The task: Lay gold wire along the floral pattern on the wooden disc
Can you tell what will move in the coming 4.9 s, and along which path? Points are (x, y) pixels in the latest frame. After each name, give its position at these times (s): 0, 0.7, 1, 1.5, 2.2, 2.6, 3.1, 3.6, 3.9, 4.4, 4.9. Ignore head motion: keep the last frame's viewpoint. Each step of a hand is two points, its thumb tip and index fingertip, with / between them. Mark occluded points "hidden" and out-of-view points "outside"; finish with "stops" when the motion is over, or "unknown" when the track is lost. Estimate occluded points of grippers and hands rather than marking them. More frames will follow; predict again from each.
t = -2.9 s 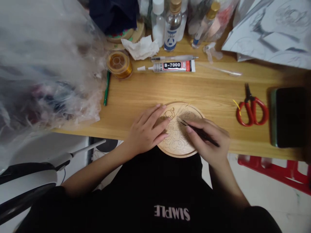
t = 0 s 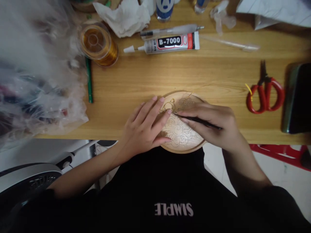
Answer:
black tweezers: (197, 120) (197, 117) (196, 116) (196, 120) (202, 127) (195, 122) (194, 121) (194, 120) (195, 120) (194, 119) (197, 119)
left hand: (174, 142)/(171, 111) (172, 137)/(169, 115) (173, 137)/(169, 115) (173, 136)/(169, 116) (171, 134)/(168, 113) (170, 133)/(168, 113) (170, 133)/(168, 113) (170, 132)/(168, 113) stops

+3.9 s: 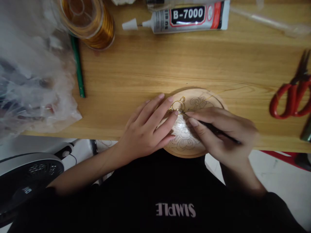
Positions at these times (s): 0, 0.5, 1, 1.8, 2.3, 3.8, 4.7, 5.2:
left hand: (176, 136)/(176, 114) (175, 134)/(175, 114) (175, 134)/(176, 114) (174, 132)/(176, 114) (174, 132)/(176, 113) (168, 129)/(179, 112) stops

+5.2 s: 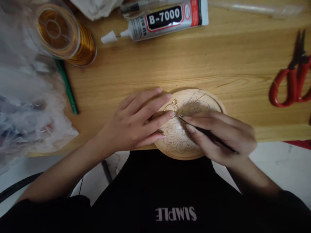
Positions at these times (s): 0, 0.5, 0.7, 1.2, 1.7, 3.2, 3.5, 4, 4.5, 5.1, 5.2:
black tweezers: (207, 133) (206, 134) (206, 135) (204, 136) (205, 136) (195, 140) (196, 139) (197, 139) (197, 140) (215, 146) (244, 145)
left hand: (164, 136)/(170, 115) (162, 137)/(170, 115) (163, 135)/(171, 115) (163, 134)/(171, 115) (163, 134)/(171, 115) (176, 103)/(184, 93) (176, 103)/(183, 93) (176, 103)/(183, 91) (175, 103)/(184, 92) (176, 113)/(191, 91) (176, 114)/(190, 94)
right hand: (189, 130)/(183, 123) (188, 131)/(182, 124) (189, 131)/(182, 125) (185, 132)/(180, 127) (187, 132)/(179, 129) (178, 133)/(175, 128) (178, 132)/(173, 127) (179, 132)/(174, 127) (179, 132)/(175, 127) (196, 134)/(196, 131) (222, 131)/(225, 124)

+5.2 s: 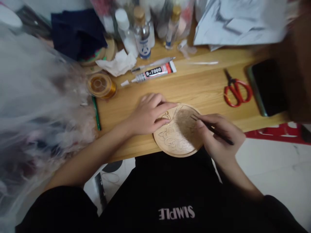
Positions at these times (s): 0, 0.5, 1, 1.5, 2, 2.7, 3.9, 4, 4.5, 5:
black tweezers: (212, 129) (215, 115) (214, 117) stops
red-handled scissors: (235, 89) (235, 89) (234, 90) (238, 90) (260, 90) (266, 76) outside outside (276, 83) (242, 88)
left hand: (170, 120)/(176, 106) (161, 129)/(161, 118) (164, 138)/(166, 125) (162, 137)/(167, 126) (163, 136)/(168, 125) (169, 138)/(170, 124) (168, 137)/(167, 122) (168, 137)/(167, 123) (168, 136)/(169, 123) (167, 136)/(170, 124)
right hand: (198, 124)/(197, 118) (218, 110)/(205, 107) (244, 95)/(234, 92) (241, 97)/(241, 86) (254, 94)/(250, 89) (264, 91)/(265, 84) unknown

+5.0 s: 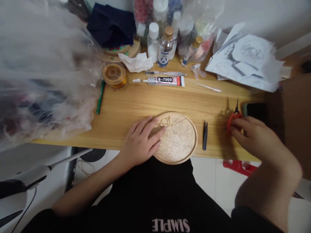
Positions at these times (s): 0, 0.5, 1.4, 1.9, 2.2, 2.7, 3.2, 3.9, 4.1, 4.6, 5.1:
B-7000 glue tube: (165, 80) (165, 80) (158, 80) (187, 100) (191, 86) (205, 91) (220, 87) (201, 103) stops
small white glue cap: (137, 80) (137, 80) (138, 81) (149, 88) (156, 92) (168, 99) (160, 96) hidden hidden hidden hidden
wooden disc with floral pattern: (174, 137) (173, 141) (174, 130) (177, 128) stops
left hand: (158, 140)/(164, 129) (159, 140)/(164, 130) (164, 129)/(170, 118) (172, 103)/(172, 86) (176, 98)/(172, 86) (175, 101)/(168, 95) (164, 94)/(159, 97) (165, 105)/(162, 101) (166, 110)/(165, 104) (165, 109)/(164, 107) (166, 110)/(163, 108)
right hand: (232, 130)/(229, 129) (236, 123)/(231, 129) (164, 81)/(165, 72) (190, 106)/(187, 98) (214, 81)/(210, 71) (215, 74)/(200, 86) (233, 67)/(212, 82) (195, 90)/(194, 100) (195, 91)/(194, 100) stops

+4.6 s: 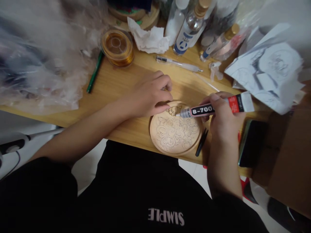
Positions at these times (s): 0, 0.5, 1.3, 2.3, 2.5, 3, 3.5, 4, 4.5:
B-7000 glue tube: (210, 109) (210, 109) (211, 109) (211, 110) (211, 110) (212, 110) (214, 110) (220, 109) (250, 93)
left hand: (169, 106)/(168, 102) (170, 107)/(166, 104) (170, 107)/(167, 103) (170, 107)/(167, 103) (170, 108)/(167, 103) (170, 108)/(166, 104) (170, 108)/(166, 104) (171, 107)/(169, 103) (171, 92)/(172, 95)
right hand: (209, 95)/(206, 105) (209, 96)/(209, 104) (210, 97)/(207, 105) (209, 98)/(207, 105) (210, 98)/(207, 105) (209, 99)/(206, 106) (211, 99)/(208, 106) (222, 95)/(219, 105) (288, 48)/(249, 86)

